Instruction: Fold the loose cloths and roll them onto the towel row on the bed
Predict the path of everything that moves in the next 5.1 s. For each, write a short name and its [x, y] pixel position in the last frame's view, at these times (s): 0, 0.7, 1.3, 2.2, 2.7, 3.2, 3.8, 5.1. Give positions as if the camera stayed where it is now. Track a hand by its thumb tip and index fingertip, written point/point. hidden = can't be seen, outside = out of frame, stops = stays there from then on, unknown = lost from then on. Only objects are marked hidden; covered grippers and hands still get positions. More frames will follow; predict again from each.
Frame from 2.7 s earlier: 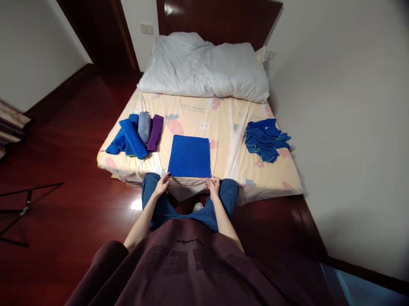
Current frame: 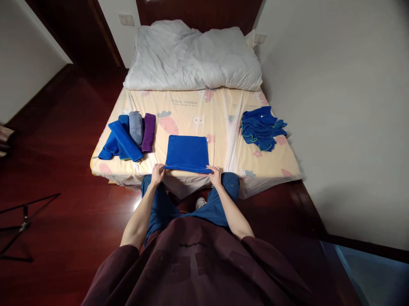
left hand: [166, 168]/[168, 166] [166, 167]/[166, 170] [166, 166]/[166, 169] [170, 174]/[175, 166] [168, 171]/[176, 165] [164, 176]/[169, 169] [165, 170]/[165, 172] [167, 175]/[173, 165]
right hand: [210, 174]/[205, 169] [207, 168]/[208, 170] [207, 166]/[208, 170] [202, 173]/[201, 165] [204, 170]/[199, 165] [211, 176]/[205, 168] [207, 169]/[208, 174] [207, 173]/[203, 165]

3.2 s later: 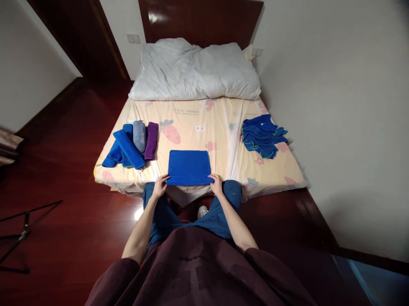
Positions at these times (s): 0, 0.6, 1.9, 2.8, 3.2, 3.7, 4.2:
left hand: [166, 184]/[171, 177] [167, 177]/[167, 180] [169, 182]/[175, 172] [166, 181]/[169, 176] [168, 176]/[167, 175] [168, 179]/[166, 180] [177, 182]/[179, 172]
right hand: [213, 183]/[207, 176] [209, 177]/[210, 181] [209, 181]/[205, 173] [211, 179]/[209, 175] [211, 174]/[211, 174] [210, 175]/[211, 174] [205, 180]/[202, 173]

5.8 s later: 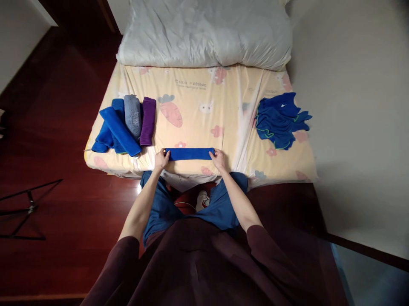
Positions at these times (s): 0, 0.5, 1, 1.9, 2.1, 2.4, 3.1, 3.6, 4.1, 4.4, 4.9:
royal blue cloth: [189, 154] [191, 155] [189, 155] [174, 127] [168, 125] [167, 128] [153, 119] stops
left hand: [169, 151]/[167, 150] [184, 162]/[184, 166] [172, 154]/[171, 160] [159, 118]/[158, 115] [152, 116]/[152, 113] [149, 119]/[149, 115] [171, 151]/[176, 146] [162, 135]/[163, 138] [199, 157]/[200, 151] stops
right hand: [210, 152]/[212, 150] [196, 168]/[193, 159] [201, 156]/[199, 149] [175, 147]/[177, 140] [165, 144]/[166, 139] [163, 144]/[165, 140] [200, 161]/[204, 152] [241, 185]/[236, 180] [243, 183]/[239, 180] [252, 161]/[250, 157] [263, 131]/[263, 127]

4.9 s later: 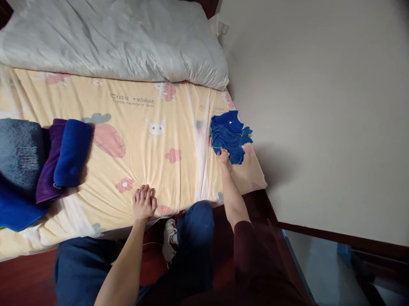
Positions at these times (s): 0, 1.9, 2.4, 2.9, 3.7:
blue cloth with green trim: [228, 141] outside outside outside [179, 255]
right hand: [219, 152]/[218, 147] [143, 294]/[131, 302] [142, 295]/[136, 299] [197, 221]/[196, 213] [296, 211]/[288, 199]

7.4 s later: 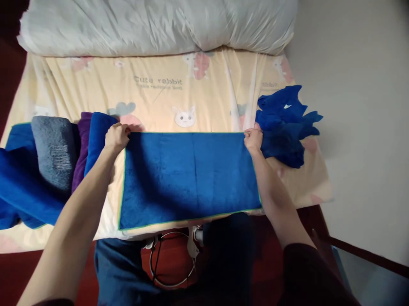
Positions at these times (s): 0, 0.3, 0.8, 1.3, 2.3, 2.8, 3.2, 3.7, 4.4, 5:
left hand: [129, 131]/[128, 130] [165, 149]/[164, 137] [149, 147]/[139, 135] [161, 195]/[159, 177] [121, 265]/[122, 245] [122, 275]/[124, 256] [123, 274]/[125, 255] [123, 272]/[126, 256] [191, 145]/[193, 139] [196, 138]/[194, 133]
right hand: [246, 131]/[245, 131] [207, 144]/[207, 134] [235, 141]/[242, 134] [222, 182]/[220, 168] [233, 292]/[233, 269] [203, 244]/[202, 244] [200, 233]/[198, 231] [199, 219]/[196, 219] [199, 215]/[195, 212] [198, 218]/[195, 212]

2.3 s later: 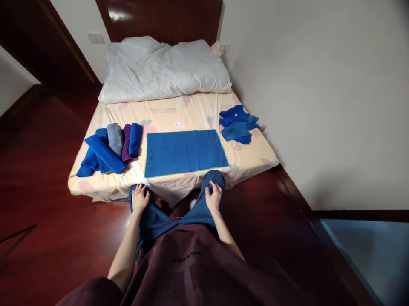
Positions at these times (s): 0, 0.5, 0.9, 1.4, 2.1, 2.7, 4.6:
blue cloth with green trim: [185, 152] [185, 152] [185, 152] [185, 152] [186, 152] [186, 153] [189, 138]
left hand: [148, 192]/[147, 186] [149, 196]/[148, 191] [149, 196]/[149, 191] [149, 193]/[150, 189] [183, 135]/[184, 134] [186, 134]/[185, 132] [159, 99]/[158, 101]
right hand: [207, 188]/[208, 181] [193, 178]/[192, 178] [191, 176]/[190, 174] [191, 170]/[189, 169] [192, 174]/[189, 173] [191, 175]/[189, 173] unknown

